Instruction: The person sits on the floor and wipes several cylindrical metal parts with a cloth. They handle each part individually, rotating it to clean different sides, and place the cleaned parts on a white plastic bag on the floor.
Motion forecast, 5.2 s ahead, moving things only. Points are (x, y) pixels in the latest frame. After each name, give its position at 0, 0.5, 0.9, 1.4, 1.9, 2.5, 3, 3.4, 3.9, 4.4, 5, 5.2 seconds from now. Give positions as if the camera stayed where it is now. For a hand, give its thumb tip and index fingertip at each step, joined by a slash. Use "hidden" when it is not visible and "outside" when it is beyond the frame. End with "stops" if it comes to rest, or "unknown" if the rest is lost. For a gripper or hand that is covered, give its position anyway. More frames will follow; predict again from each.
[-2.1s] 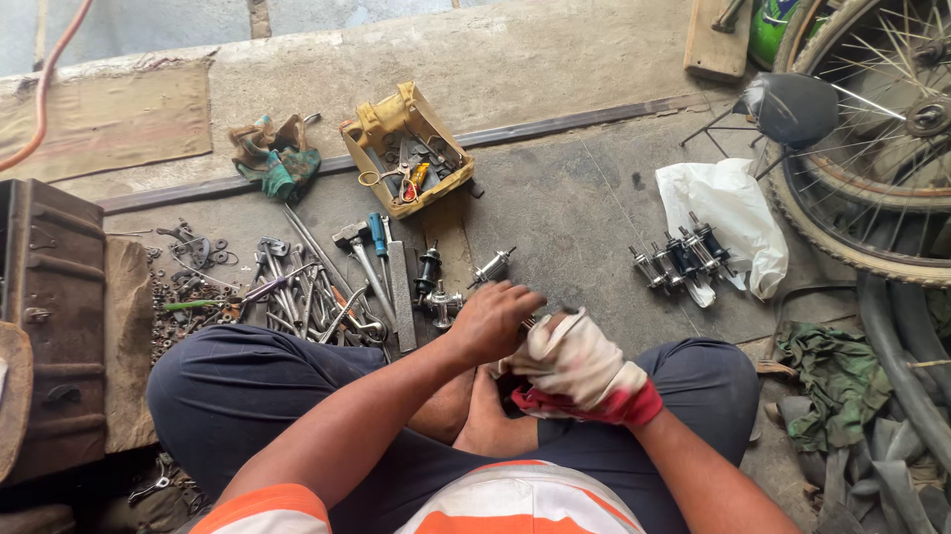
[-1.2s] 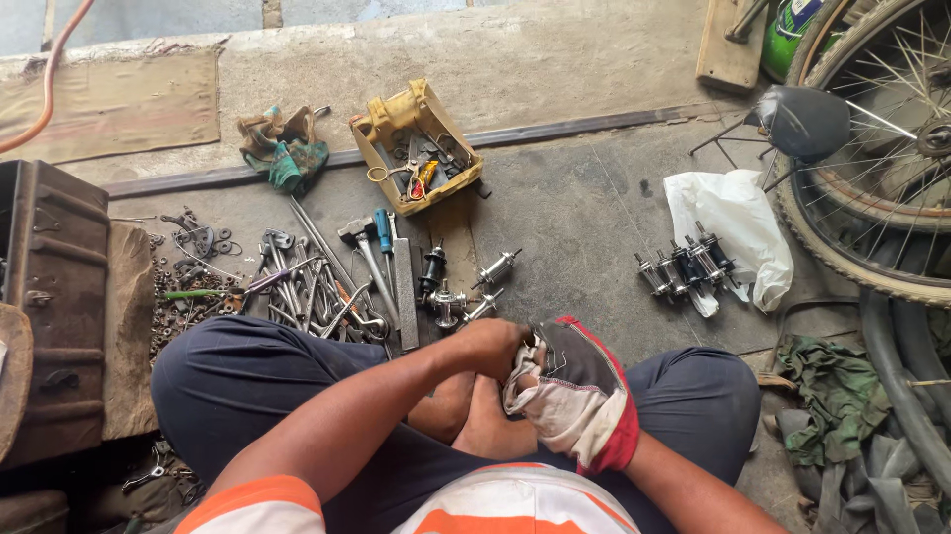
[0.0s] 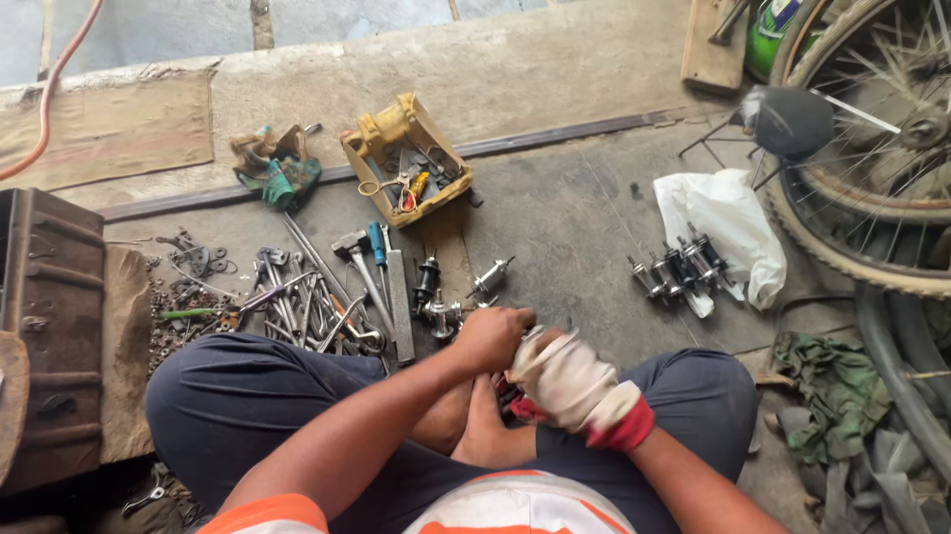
white cloth with red trim: (576, 386) (577, 376) (579, 366) (627, 332) (592, 353) (579, 368) (593, 351) (619, 317) (580, 352) (578, 360) (586, 360) (578, 358)
silver bicycle hub: (532, 335) (539, 338) (517, 348) (507, 275) (513, 304) (514, 327) (529, 324) (516, 295) (514, 312) (521, 321) (519, 317) (524, 310)
left hand: (515, 342)/(521, 328) (523, 322)/(539, 310) (505, 367)/(510, 350) (508, 285)/(502, 263) (499, 313)/(504, 296) (496, 325)/(507, 313) (516, 308)/(523, 304) (499, 302)/(503, 283) (496, 316)/(507, 299) (507, 308)/(513, 304) (510, 321)/(511, 303) (513, 297)/(513, 287)
right hand: (536, 389)/(531, 360) (521, 387)/(527, 352) (537, 381)/(544, 370) (584, 341)/(576, 309) (551, 343)/(554, 296) (540, 370)/(538, 352) (554, 375)/(544, 359) (558, 328)/(567, 301) (542, 369)/(539, 338) (523, 396)/(525, 366) (537, 335)/(542, 325) (528, 349)/(527, 336)

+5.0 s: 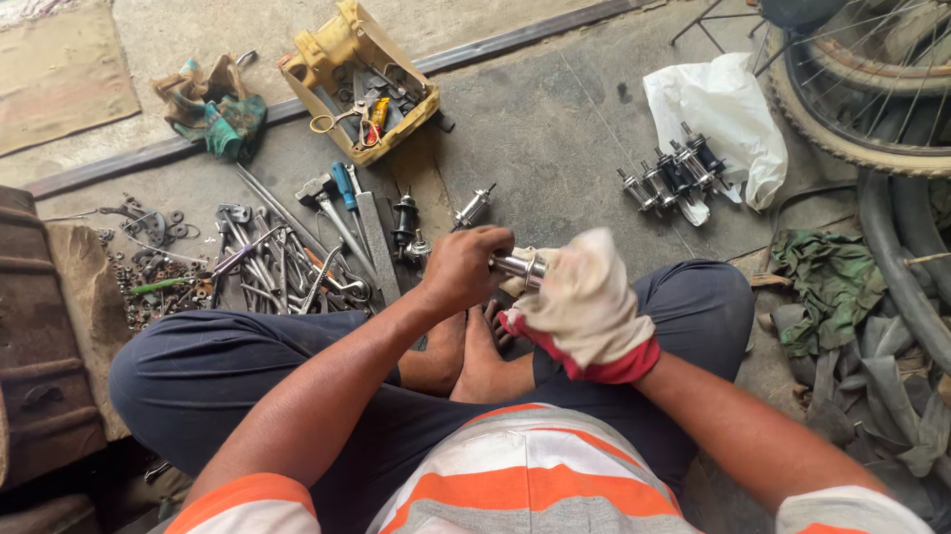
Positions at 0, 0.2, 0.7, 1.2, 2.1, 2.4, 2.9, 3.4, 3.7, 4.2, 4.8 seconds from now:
white cloth with red trim: (587, 307) (579, 306) (592, 251) (592, 263) (619, 263) (599, 277) (586, 288) (600, 270) (599, 266) (566, 289) (570, 292)
silver bicycle hub: (513, 266) (517, 258) (517, 237) (517, 242) (504, 234) (515, 252) (513, 271) (469, 213) (514, 207) (589, 174) (666, 152)
left hand: (503, 271)/(503, 252) (504, 246)/(502, 235) (527, 276)/(526, 252) (529, 278)/(530, 256) (482, 240)/(487, 223) (490, 266)/(500, 241) (494, 264)/(502, 252) (463, 237)/(451, 222) (524, 237)/(507, 233) (586, 198)/(566, 191) (643, 178)/(639, 160)
right hand: (533, 286)/(537, 274) (524, 301)/(522, 287) (537, 250)/(545, 219) (597, 220)/(537, 224) (587, 230)/(621, 201) (555, 267)/(559, 241) (536, 325)/(534, 325) (573, 275)/(571, 261) (576, 250)/(577, 242) (563, 288)/(566, 283) (566, 293)/(569, 290)

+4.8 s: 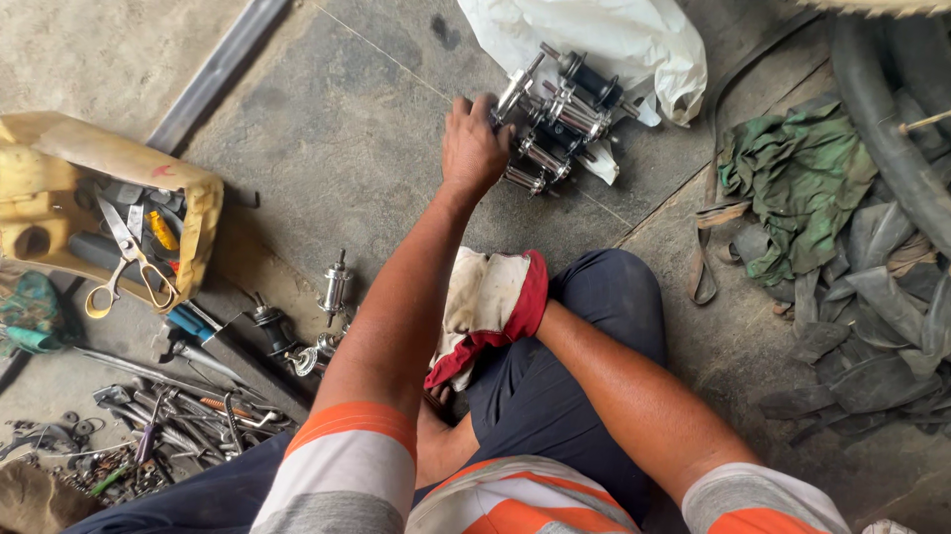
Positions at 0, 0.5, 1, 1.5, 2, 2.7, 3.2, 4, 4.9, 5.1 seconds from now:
white cloth with red trim: (487, 307) (474, 315) (477, 327) (455, 367) (387, 532) outside (380, 533) outside (386, 506) (382, 512)
silver bicycle hub: (516, 90) (486, 113) stops
silver bicycle hub: (336, 288) (336, 288) (336, 288) (333, 300) (333, 440) (339, 485) (340, 476) (339, 481) (334, 453) (345, 440)
left hand: (508, 128)/(492, 104) (436, 188)/(421, 172) (302, 312)/(294, 306) (341, 315)/(335, 291) (355, 463)/(347, 414) (323, 478)/(317, 457) (329, 475)/(325, 437) (316, 468)/(304, 455) (336, 462)/(311, 416) (344, 447)/(340, 417)
right hand: (482, 312)/(485, 304) (474, 309)/(477, 301) (457, 337)/(457, 326) (415, 367)/(414, 351) outside/(328, 532) outside (328, 511)/(309, 513) outside outside/(337, 507) outside/(320, 531)

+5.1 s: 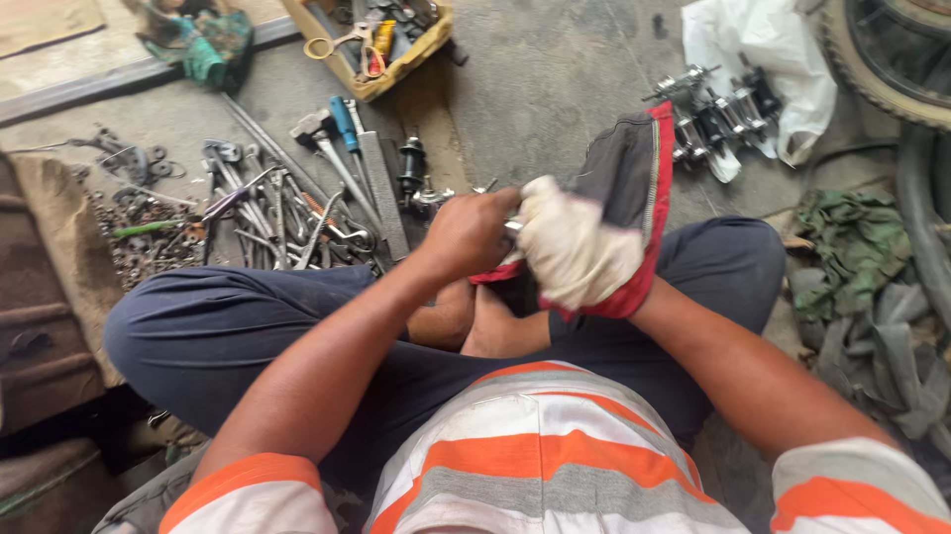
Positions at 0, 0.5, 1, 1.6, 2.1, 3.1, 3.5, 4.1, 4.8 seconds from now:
white cloth with red trim: (591, 237) (633, 198) (580, 209) (592, 224) (577, 247) (573, 274) (647, 212) (596, 256) (586, 267)
silver bicycle hub: (513, 224) (499, 183) (512, 201) (499, 194) (509, 232) (538, 258) (500, 205) (521, 225) (521, 236)
left hand: (505, 232)/(522, 202) (498, 195)/(497, 171) (515, 232)/(524, 209) (481, 206)/(478, 185) (486, 248)/(499, 222) (521, 233)/(524, 229) (481, 195)/(481, 190) (504, 220)/(510, 213) (504, 235)/(514, 222)
right hand: (509, 274)/(516, 243) (583, 224)/(598, 208) (519, 219)/(534, 173) (545, 220)/(547, 184) (529, 257)/(536, 218) (547, 308)/(529, 280) (585, 226)/(585, 193) (536, 268)/(529, 269) (516, 277)/(505, 256)

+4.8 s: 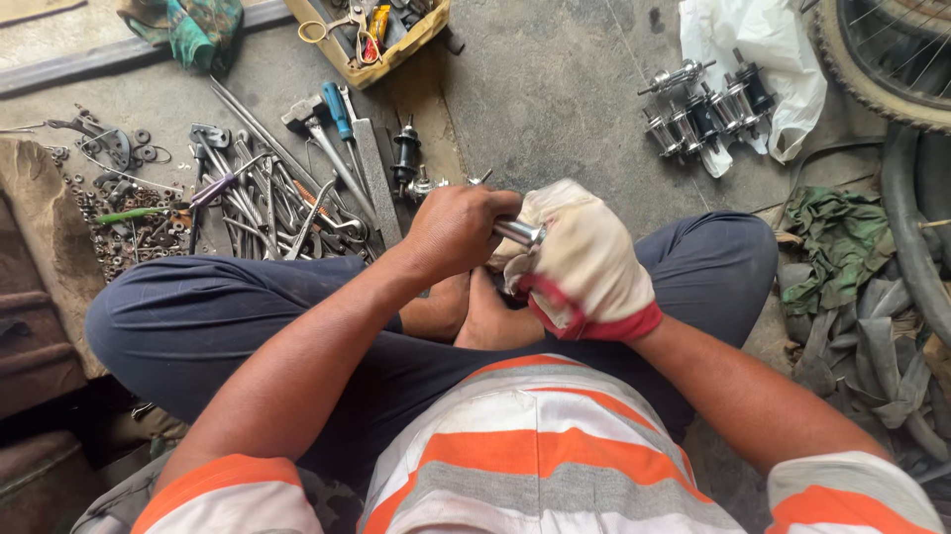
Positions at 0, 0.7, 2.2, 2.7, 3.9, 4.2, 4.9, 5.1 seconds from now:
white cloth with red trim: (582, 263) (576, 269) (597, 220) (612, 217) (595, 210) (578, 230) (547, 244) (541, 247)
silver bicycle hub: (516, 230) (516, 232) (516, 204) (522, 204) (473, 160) (554, 189) hidden hidden
left hand: (498, 229)/(509, 216) (499, 220)/(505, 218) (522, 248)/(530, 222) (528, 239)/(519, 228) (499, 201)/(466, 175) (525, 246)/(519, 207) (500, 260)/(489, 237) (497, 261)/(490, 245)
right hand: (511, 273)/(500, 251) (506, 304)/(500, 281) (536, 253)/(534, 201) (541, 226)/(545, 181) (559, 222)/(558, 192) (526, 249)/(517, 218) (503, 246)/(500, 219) (498, 246)/(486, 222)

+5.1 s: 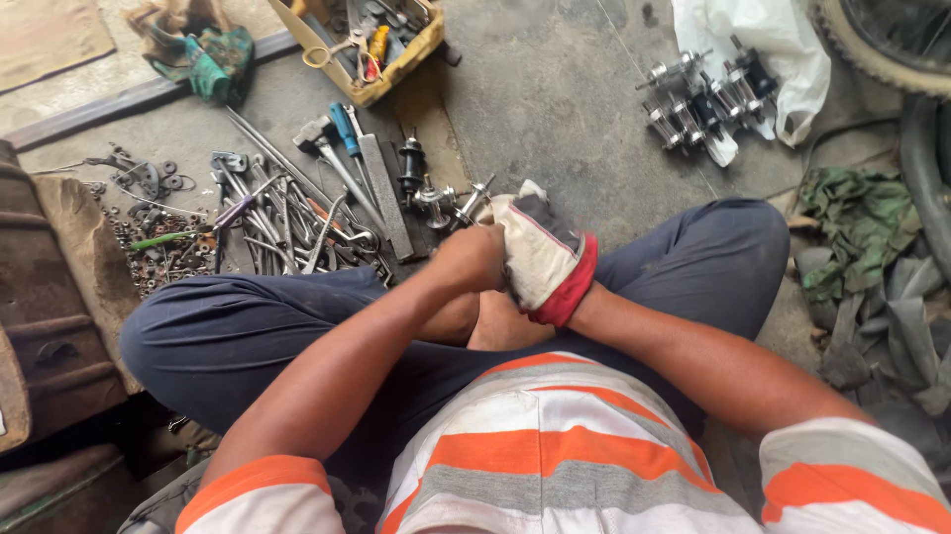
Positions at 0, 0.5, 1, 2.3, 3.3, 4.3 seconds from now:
left hand: (502, 271)/(495, 255) (502, 274)/(495, 249) (511, 271)/(503, 257) (521, 286)/(514, 255) (505, 287)/(500, 274) (513, 296)/(506, 286)
right hand: (499, 255)/(487, 233) (504, 283)/(503, 265) (540, 308)/(527, 292) (533, 274)/(538, 261) (506, 293)/(499, 280) (529, 290)/(524, 281)

